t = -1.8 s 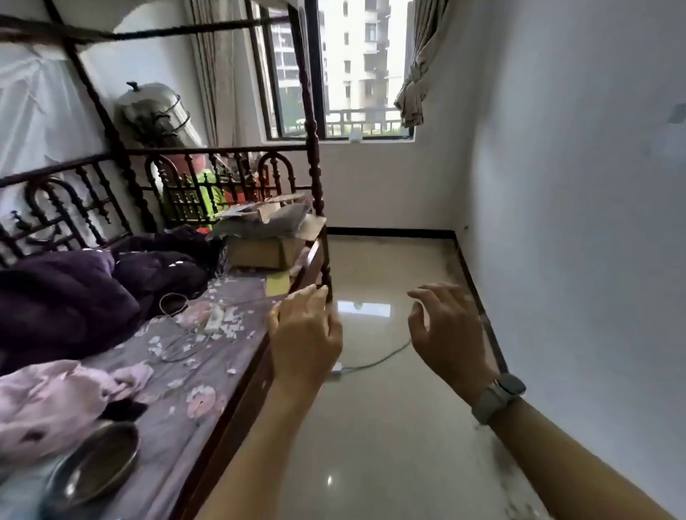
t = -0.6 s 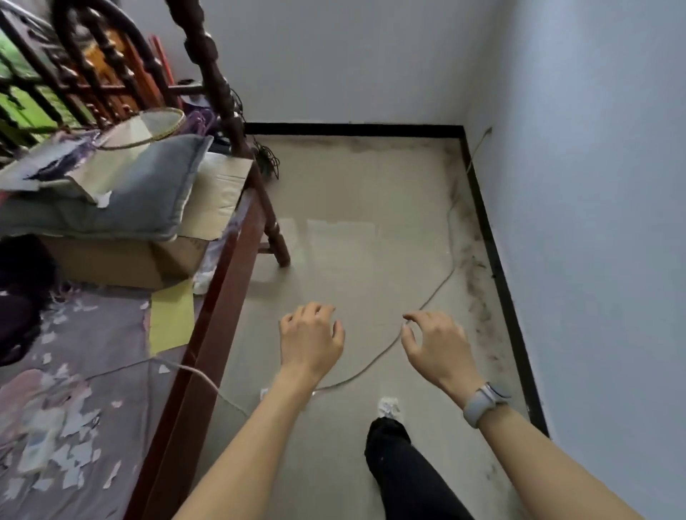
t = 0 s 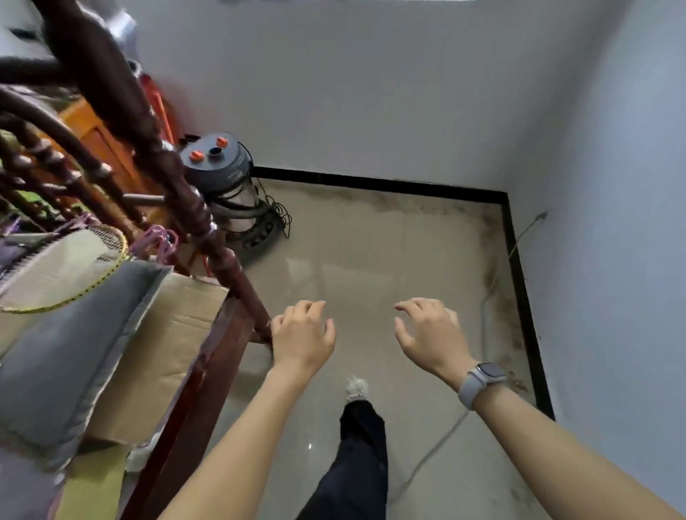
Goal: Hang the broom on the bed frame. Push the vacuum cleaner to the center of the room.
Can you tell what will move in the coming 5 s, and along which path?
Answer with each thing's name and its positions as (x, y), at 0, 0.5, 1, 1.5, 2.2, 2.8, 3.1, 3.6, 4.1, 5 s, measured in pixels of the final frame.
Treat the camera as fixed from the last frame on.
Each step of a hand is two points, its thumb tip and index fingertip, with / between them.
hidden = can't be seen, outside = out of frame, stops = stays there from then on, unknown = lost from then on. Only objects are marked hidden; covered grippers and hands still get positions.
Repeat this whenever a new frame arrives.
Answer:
broom with red handle: (167, 134) (167, 134) (167, 134) (167, 134) (176, 157) (141, 219) (133, 254) (110, 262) (148, 265) (148, 265)
left hand: (329, 317)/(321, 300) (320, 161)/(315, 154) (259, 112)/(251, 111) (205, 122)/(197, 122) (173, 133)/(166, 135) (115, 166)/(109, 170) (89, 202)/(91, 209) (59, 195)/(58, 203) (156, 169)/(139, 177) (217, 161)/(197, 158)
right hand: (396, 316)/(393, 301) (359, 162)/(358, 157) (295, 105)/(290, 104) (232, 111)/(227, 112) (177, 119)/(167, 116) (155, 165)/(135, 170) (139, 192)/(115, 199) (142, 192)/(121, 197) (173, 159)/(159, 163) (212, 154)/(202, 147)

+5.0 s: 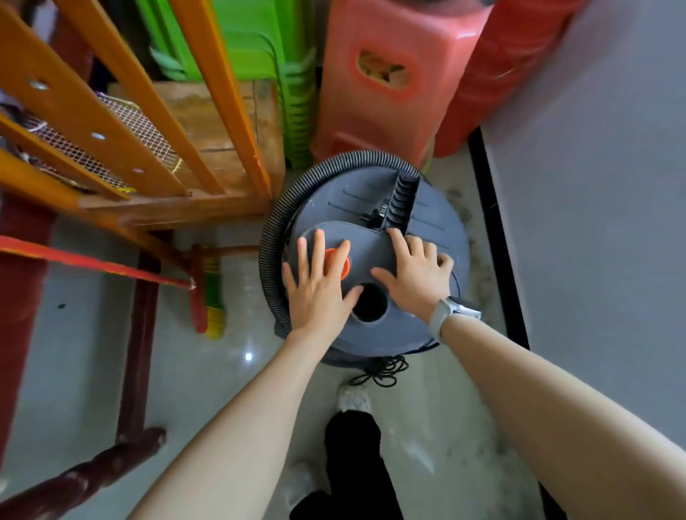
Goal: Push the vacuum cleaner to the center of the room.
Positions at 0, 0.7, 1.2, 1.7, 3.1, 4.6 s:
gray canister vacuum cleaner: (370, 263) (283, 492) outside outside outside outside
left hand: (357, 285)/(341, 237) outside outside outside outside unknown
right hand: (374, 263)/(393, 223) outside/(286, 507) outside outside outside unknown

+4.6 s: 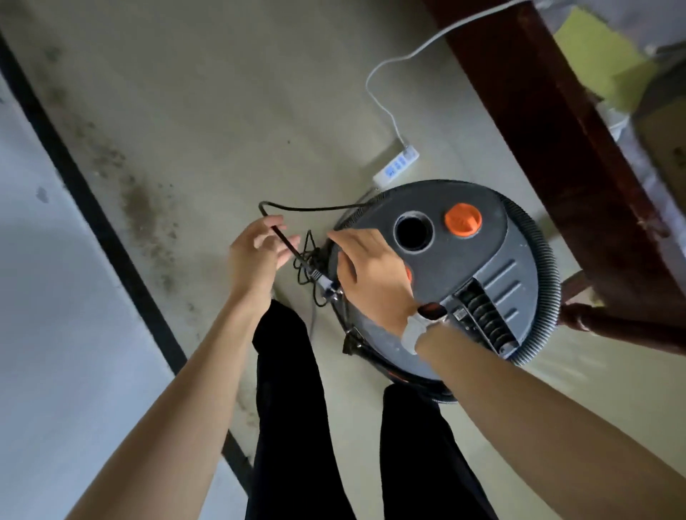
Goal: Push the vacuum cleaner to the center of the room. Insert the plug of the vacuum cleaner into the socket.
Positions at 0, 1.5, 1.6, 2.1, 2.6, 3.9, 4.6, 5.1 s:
black power cord with plug: (292, 247) (589, 166) (629, 197) (278, 164) (253, 177) (355, 131) (383, 189) (379, 185)
left hand: (272, 245)/(286, 226) (566, 94)/(554, 90) (583, 112)/(564, 118) (429, 253)/(389, 244) (245, 194)/(238, 200) (368, 120)/(364, 133) (394, 163)/(395, 163) (396, 160)/(397, 160)
right hand: (347, 252)/(335, 234) outside outside (306, 243)/(326, 238) (222, 139)/(216, 128) (345, 132)/(364, 152) (359, 198)/(359, 212) (346, 174)/(345, 186)

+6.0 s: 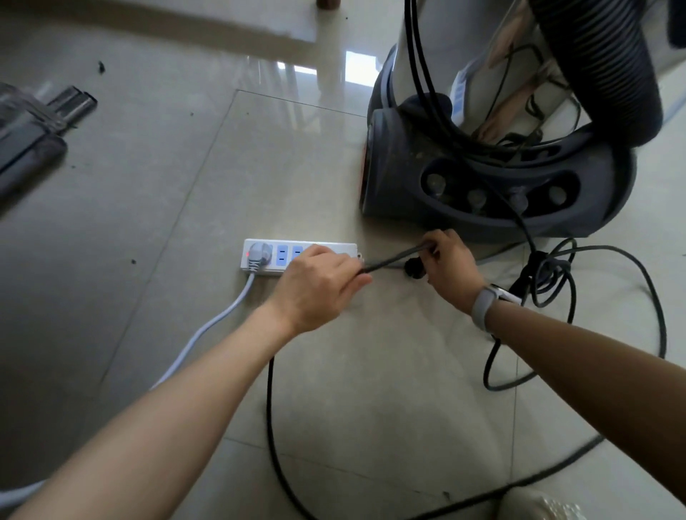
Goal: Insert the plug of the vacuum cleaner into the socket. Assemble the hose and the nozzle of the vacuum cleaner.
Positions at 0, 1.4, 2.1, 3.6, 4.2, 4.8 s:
black power cord with plug: (391, 259) (303, 202) (302, 203) outside stops
black vacuum hose with orange-collared nozzle: (595, 64) (595, 64) (595, 64) (595, 64) (595, 64) outside
left hand: (366, 267)/(346, 279) (260, 215)/(265, 209) (251, 212)/(256, 205) outside unknown
right hand: (422, 246)/(419, 241) (329, 224)/(319, 224) (328, 225)/(319, 223) outside unknown

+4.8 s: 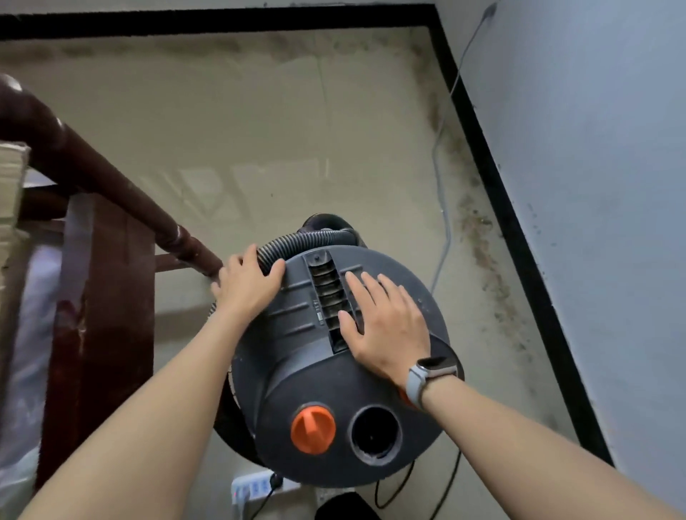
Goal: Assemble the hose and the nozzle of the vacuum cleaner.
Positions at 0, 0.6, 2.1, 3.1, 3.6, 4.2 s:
black vacuum hose with orange-collared nozzle: (281, 249) (269, 247) (376, 310) (343, 262) (284, 255) (323, 270)
left hand: (279, 259)/(252, 246) (263, 255)/(246, 252) (512, 381)/(512, 335) (402, 281)/(377, 221) (397, 359)/(376, 368) (423, 384)/(410, 389)
right hand: (344, 312)/(350, 277) (358, 278)/(357, 265) (646, 404)/(616, 337) (468, 248)/(462, 221) (379, 227)/(357, 196) (412, 270)/(405, 246)

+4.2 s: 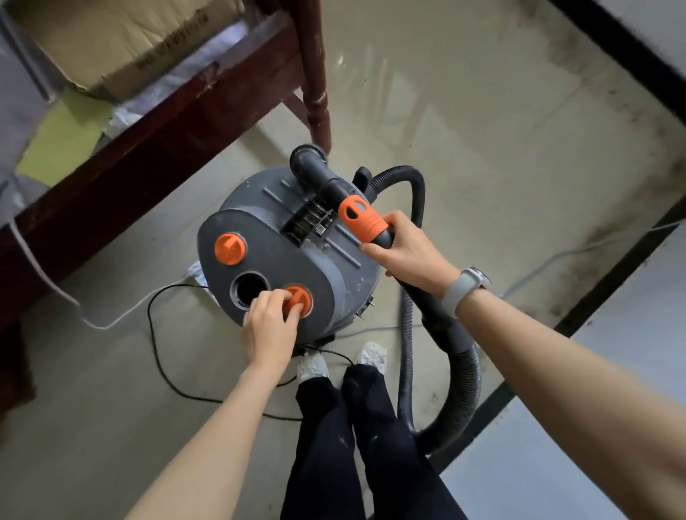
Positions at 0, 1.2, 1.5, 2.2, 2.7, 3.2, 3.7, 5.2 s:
black vacuum hose with orange-collared nozzle: (362, 219) (366, 253) (362, 256) (373, 255) (506, 185) outside hidden outside
left hand: (296, 307)/(289, 301) (287, 313)/(288, 307) (266, 277)/(247, 257) (223, 254)/(222, 248) (382, 194)/(373, 184) outside unknown
right hand: (358, 244)/(375, 230) (346, 261)/(365, 239) (341, 262)/(358, 232) (350, 260)/(367, 229) (476, 191)/(502, 157) outside unknown

